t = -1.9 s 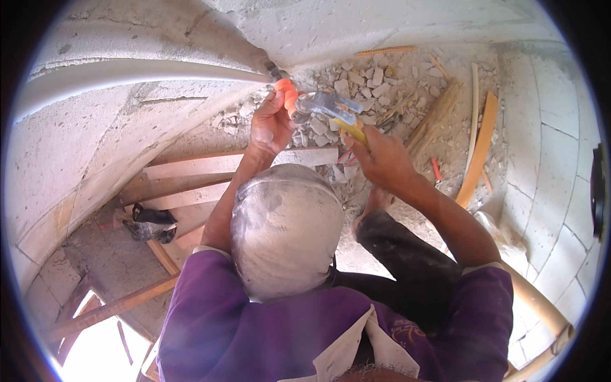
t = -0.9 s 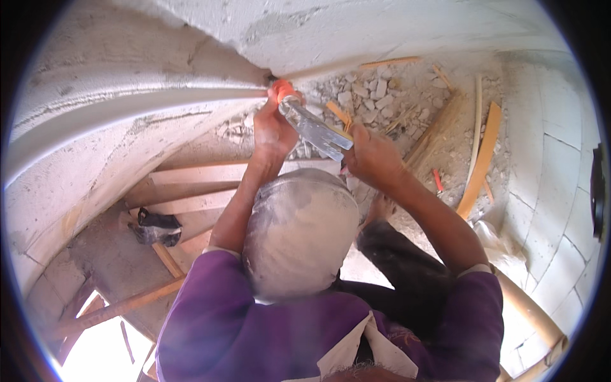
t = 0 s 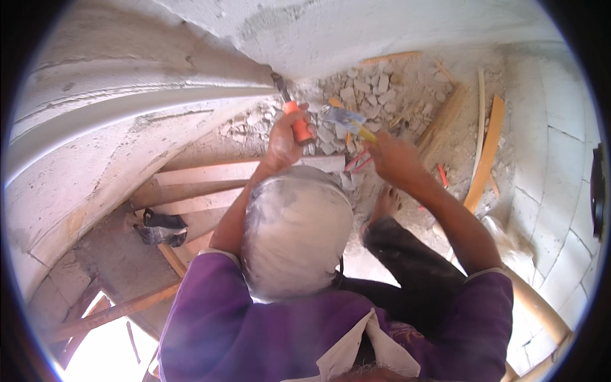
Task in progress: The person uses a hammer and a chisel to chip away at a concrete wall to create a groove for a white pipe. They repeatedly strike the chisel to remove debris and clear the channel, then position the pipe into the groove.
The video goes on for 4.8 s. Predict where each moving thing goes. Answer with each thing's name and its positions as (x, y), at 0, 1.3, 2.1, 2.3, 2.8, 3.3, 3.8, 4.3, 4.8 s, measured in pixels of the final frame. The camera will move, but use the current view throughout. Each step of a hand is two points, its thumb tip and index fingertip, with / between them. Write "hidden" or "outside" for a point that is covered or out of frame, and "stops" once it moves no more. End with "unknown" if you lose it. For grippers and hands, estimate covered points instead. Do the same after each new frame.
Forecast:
claw hammer with yellow handle: (367, 134) (390, 173) (367, 156) (374, 186) (374, 148) (382, 182) (393, 173) (396, 175) (403, 190)
chisel with orange handle: (293, 113) (299, 112) (299, 109) (298, 109) (301, 101) (297, 106) (306, 101) (318, 106) (307, 103)
left hand: (301, 107)/(306, 104) (297, 105)/(305, 106) (298, 102)/(304, 105) (298, 102)/(303, 105) (299, 98)/(304, 98) (299, 101)/(303, 101) (308, 97)/(312, 94) (320, 100)/(324, 99) (305, 96)/(313, 97)
right hand: (365, 144)/(379, 143) (389, 182)/(398, 175) (370, 182)/(374, 181) (366, 185)/(369, 185) (374, 160)/(376, 160) (375, 179)/(378, 176) (381, 183)/(397, 181) (382, 185)/(398, 181) (392, 201)/(395, 198)

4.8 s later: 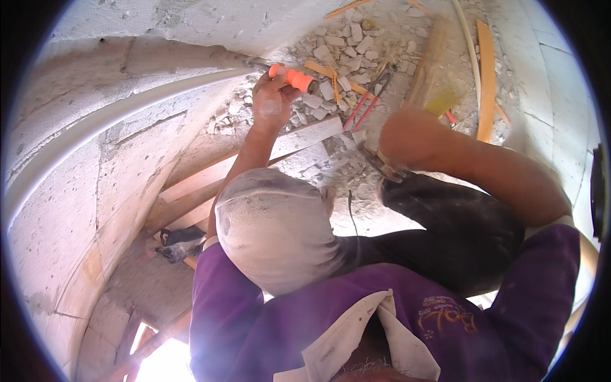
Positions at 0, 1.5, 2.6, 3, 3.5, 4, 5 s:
claw hammer with yellow handle: (409, 136) (367, 82) (403, 123) (406, 121) (390, 89) (366, 66) (396, 127)
chisel with orange handle: (283, 74) (277, 80) (278, 97) (281, 77) (278, 71) (275, 70) (276, 92)
left hand: (277, 68)/(287, 67) (277, 75)/(280, 71) (281, 95)/(282, 89) (275, 72)/(282, 68) (273, 63)/(282, 63) (272, 69)/(277, 67) (278, 90)/(282, 85)
right hand: (400, 150)/(403, 147) (371, 112)/(370, 110) (398, 137)/(406, 131) (400, 139)/(407, 131) (384, 104)/(379, 102) (380, 98)/(377, 98) (395, 141)/(398, 139)

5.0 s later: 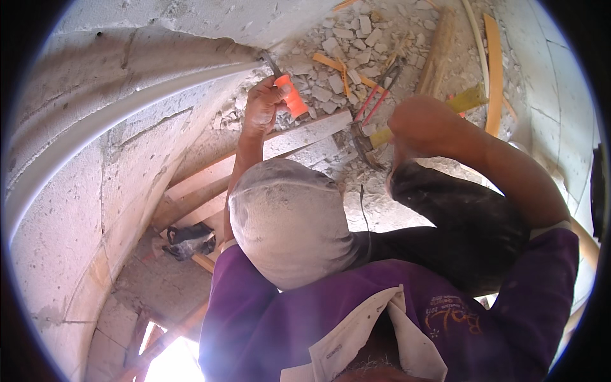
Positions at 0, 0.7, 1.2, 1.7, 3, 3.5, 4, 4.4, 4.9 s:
claw hammer with yellow handle: (409, 122) (388, 123) (379, 86) (401, 129) (382, 134) (385, 125) (376, 80) (429, 126) (454, 72)
chisel with orange handle: (284, 86) (285, 81) (285, 76) (296, 72) (286, 81) (289, 76) (293, 45) (297, 49) (304, 130)
left hand: (287, 84)/(289, 78) (285, 78)/(287, 71) (283, 70)/(287, 67) (292, 65)/(297, 64) (288, 77)/(290, 73) (289, 72)/(292, 69) (284, 57)/(289, 56) (292, 48)/(303, 50) (305, 126)/(301, 124)
right hand: (407, 136)/(410, 134) (386, 131)/(385, 130) (382, 126)/(383, 123) (396, 140)/(400, 135) (376, 139)/(377, 137) (383, 135)/(383, 132) (365, 94)/(373, 89) (419, 137)/(428, 131) (434, 59)/(436, 59)

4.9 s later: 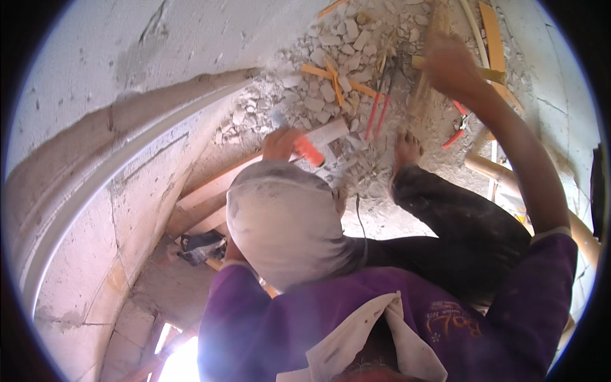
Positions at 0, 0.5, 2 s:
chisel with orange handle: (299, 141) (279, 147) (279, 147)
left hand: (301, 137)/(298, 134) (276, 108)/(256, 98) (274, 113)/(252, 95)
right hand: (425, 59)/(427, 57) (470, 156)/(470, 139) (475, 161)/(472, 147)

